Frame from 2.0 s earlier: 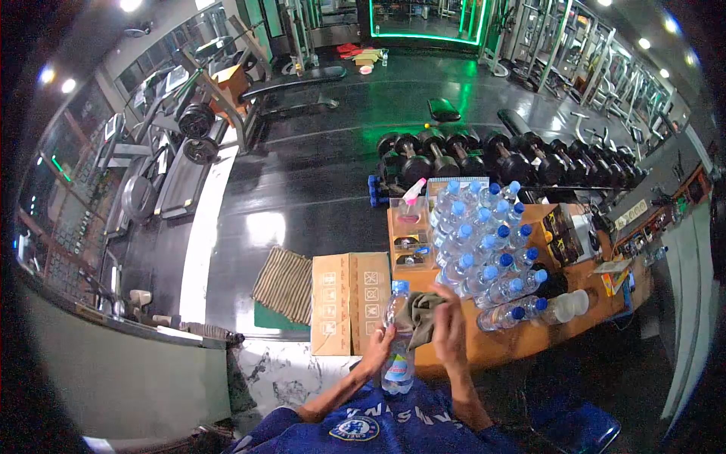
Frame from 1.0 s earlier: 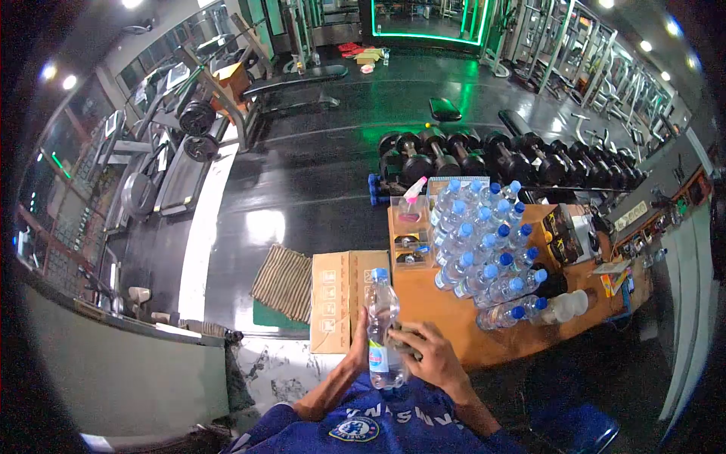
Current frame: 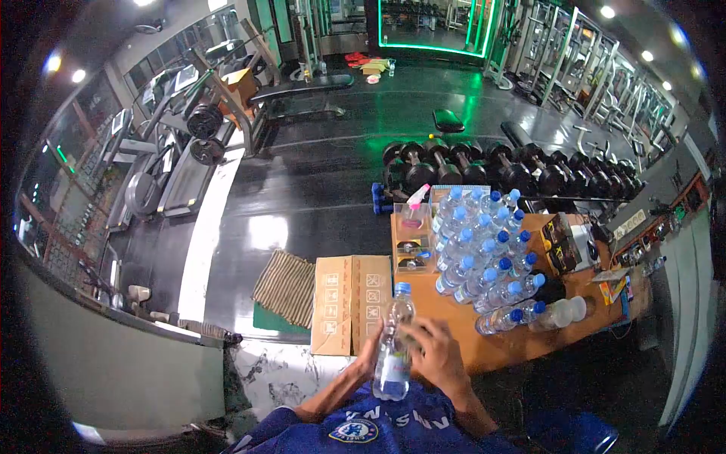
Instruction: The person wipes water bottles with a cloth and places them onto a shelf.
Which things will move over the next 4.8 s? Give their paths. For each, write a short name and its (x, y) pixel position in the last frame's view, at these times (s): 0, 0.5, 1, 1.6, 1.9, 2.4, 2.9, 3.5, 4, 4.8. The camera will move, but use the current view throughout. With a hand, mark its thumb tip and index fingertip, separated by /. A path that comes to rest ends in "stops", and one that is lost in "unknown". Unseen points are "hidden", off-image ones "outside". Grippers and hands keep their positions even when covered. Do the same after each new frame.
clear water bottle with light blue cap: (395, 344) (397, 340) (384, 322) (388, 317) (396, 323) (389, 329) (376, 328) (375, 327) (370, 324) (380, 321)
olive green cloth: (413, 338) (415, 323) (427, 339) (434, 350) (409, 327) (426, 318) (393, 369) (398, 365) (392, 371) (414, 323)
left hand: (379, 317)/(406, 326) (381, 315)/(407, 325) (360, 299)/(394, 302) (365, 296)/(402, 302) (375, 299)/(409, 306) (370, 311)/(401, 320) (359, 312)/(389, 323) (362, 315)/(387, 321) (359, 314)/(381, 319) (367, 307)/(388, 313)
right hand: (415, 345)/(406, 326) (414, 332)/(405, 311) (421, 340)/(415, 318) (431, 348)/(429, 333) (405, 342)/(404, 315) (422, 331)/(419, 311) (398, 380)/(381, 364) (404, 374)/(388, 361) (399, 381)/(385, 361) (417, 331)/(411, 312)

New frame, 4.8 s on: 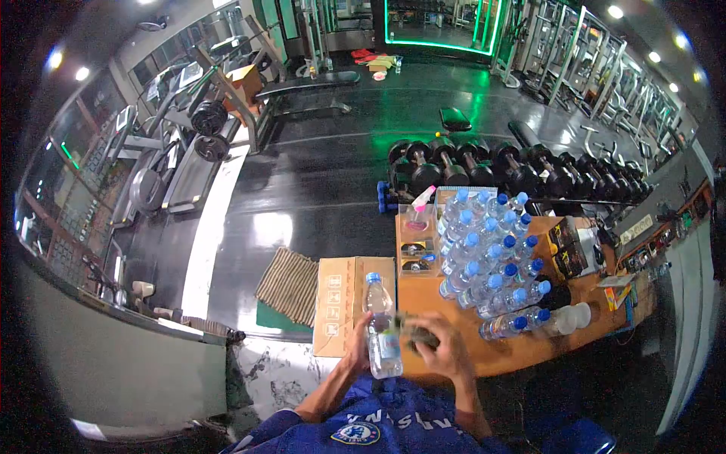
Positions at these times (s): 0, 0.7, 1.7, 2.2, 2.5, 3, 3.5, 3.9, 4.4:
clear water bottle with light blue cap: (381, 327) (379, 316) (360, 309) (362, 306) (365, 310) (376, 310) (400, 345) (404, 348) (395, 358)
olive green cloth: (415, 333) (409, 359) (426, 324) (424, 340) (429, 325) (434, 320) (434, 324) (468, 314) (441, 322)
left hand: (369, 313)/(390, 319) (364, 303)/(387, 305) (340, 295)/(362, 294) (337, 290)/(362, 289) (339, 293)/(366, 291) (361, 297)/(383, 297) (401, 362)/(396, 331) (397, 369)/(395, 337) (390, 379)/(391, 348)
right hand: (418, 341)/(413, 322) (404, 358)/(406, 335) (424, 329)/(428, 315) (412, 349)/(420, 337) (424, 332)/(431, 322) (435, 324)/(445, 308) (433, 339)/(426, 316) (472, 319)/(468, 302) (448, 322)/(446, 310)

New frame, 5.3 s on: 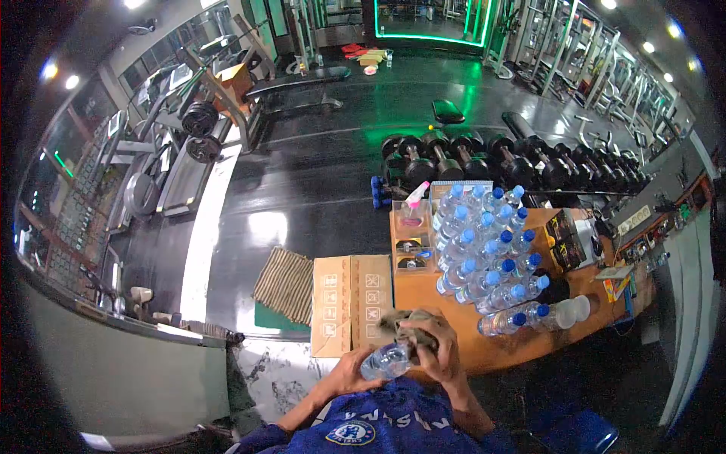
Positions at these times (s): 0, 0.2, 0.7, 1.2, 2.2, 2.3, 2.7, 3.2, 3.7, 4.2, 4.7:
clear water bottle with light blue cap: (388, 360) (391, 361) (376, 345) (385, 330) (359, 340) (351, 344) (347, 397) outside hidden hidden hidden
olive green cloth: (413, 329) (427, 320) (428, 325) (434, 333) (419, 367) (411, 379) (377, 440) outside hidden hidden hidden
left hand: (383, 381)/(381, 349) (385, 381)/(384, 350) (383, 353)/(382, 331) (355, 301)/(404, 313) (340, 301)/(385, 328) (334, 304)/(377, 336) (353, 354)/(374, 400) outside unknown
right hand: (415, 337)/(407, 324) (428, 326)/(427, 310) (434, 323)/(433, 312) (440, 330)/(439, 318) (426, 368)/(434, 357) (418, 380)/(428, 369) (374, 447)/(398, 444) outside unknown

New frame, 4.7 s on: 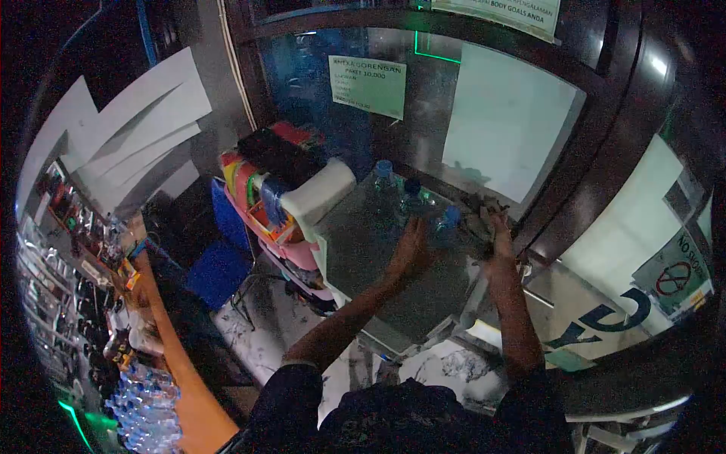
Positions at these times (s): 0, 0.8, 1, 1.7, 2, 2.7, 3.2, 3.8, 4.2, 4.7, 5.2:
clear water bottle with light blue cap: (163, 432) (163, 432) (163, 432) (163, 432) (163, 432) (163, 432) (160, 434) (190, 437) (203, 433) (197, 443) (204, 453)
olive green cloth: (479, 225) (490, 231) (470, 269) (257, 376) (217, 409) (174, 406) (153, 416) (154, 419) (149, 421) (134, 421) outside
left hand: (441, 250)/(427, 215) (427, 239)/(416, 203) (378, 263)/(367, 241) (220, 439)/(220, 435) outside outside/(189, 452) (141, 434)/(136, 440) (159, 438)/(153, 440) (180, 440)/(171, 444) (171, 449)/(165, 451) outside
right hand: (489, 216)/(483, 208) (507, 231)/(499, 217) (506, 271)/(489, 240) (265, 365)/(256, 365) (207, 390)/(210, 393) (167, 399)/(166, 401) (149, 409)/(148, 413) (153, 412)/(151, 416) (146, 416)/(146, 418) (130, 419)/(129, 413) outside

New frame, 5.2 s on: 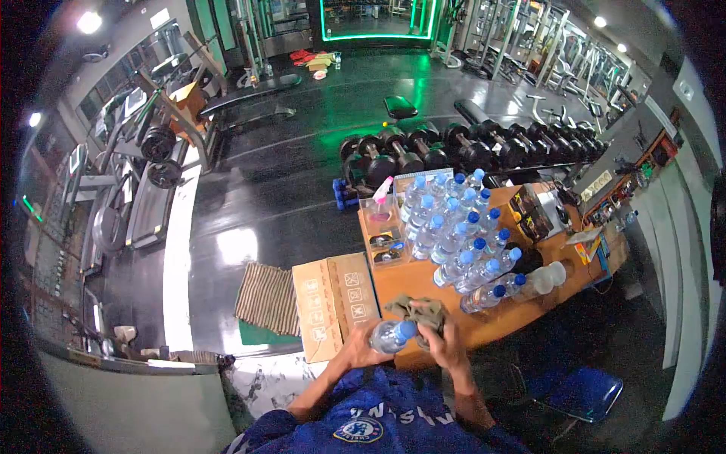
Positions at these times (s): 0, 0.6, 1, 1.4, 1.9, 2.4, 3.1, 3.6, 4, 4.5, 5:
clear water bottle with light blue cap: (390, 336) (384, 336) (387, 335) (389, 334) (384, 331) (385, 333) (387, 335) (382, 340) (376, 341) (382, 346) (383, 340)
olive green cloth: (417, 316) (415, 309) (410, 308) (411, 311) (399, 305) (420, 300) (410, 305) (414, 304) (408, 345) (393, 355) (389, 339)
left hand: (394, 351)/(392, 325) (387, 355)/(380, 329) (387, 355)/(379, 326) (390, 354)/(384, 325) (376, 319)/(381, 320) (368, 317)/(393, 323) (376, 324)/(386, 319) (364, 324)/(387, 327) (352, 322)/(387, 327) (356, 327)/(388, 329) (359, 325)/(388, 325)
right hand: (421, 326)/(416, 309) (417, 313)/(416, 296) (415, 321)/(410, 302) (410, 320)/(408, 301) (396, 321)/(386, 299) (414, 319)/(408, 298) (403, 325)/(412, 292) (413, 319)/(408, 294) (421, 358)/(403, 337) (411, 370)/(383, 354) (408, 358)/(382, 340)

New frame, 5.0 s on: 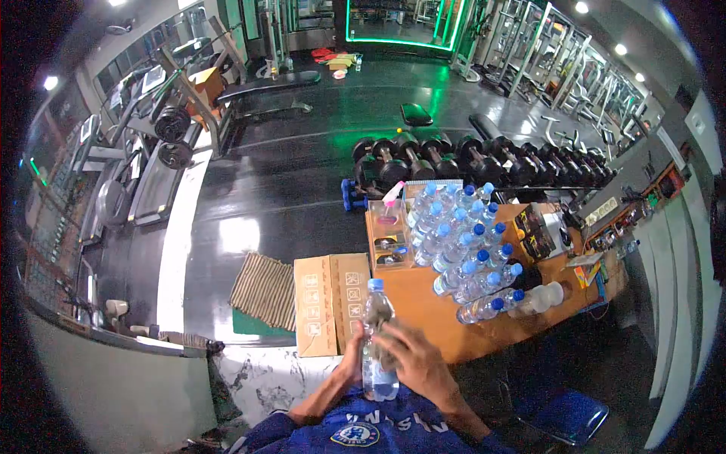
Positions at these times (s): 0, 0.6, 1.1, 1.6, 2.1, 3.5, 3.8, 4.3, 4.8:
clear water bottle with light blue cap: (379, 340) (370, 312) (372, 318) (360, 314) (370, 323) (371, 328) (368, 323) (379, 331) (388, 335)
olive green cloth: (388, 338) (376, 359) (394, 326) (377, 347) (374, 323) (414, 327) (383, 357) (392, 334) (426, 355)
left hand: (358, 322)/(386, 325) (346, 294)/(381, 296) (347, 305)/(375, 303) (337, 306)/(366, 301) (344, 309)/(378, 305) (342, 314)/(377, 312) (348, 317)/(369, 309) (360, 320)/(387, 315) (371, 317)/(400, 317)
right hand: (404, 359)/(381, 338) (396, 380)/(371, 370) (407, 320)/(423, 295) (400, 369)/(384, 351) (390, 346)/(375, 334) (404, 341)/(414, 325) (373, 379)/(368, 366) (383, 352)/(393, 335) (417, 357)/(425, 334)

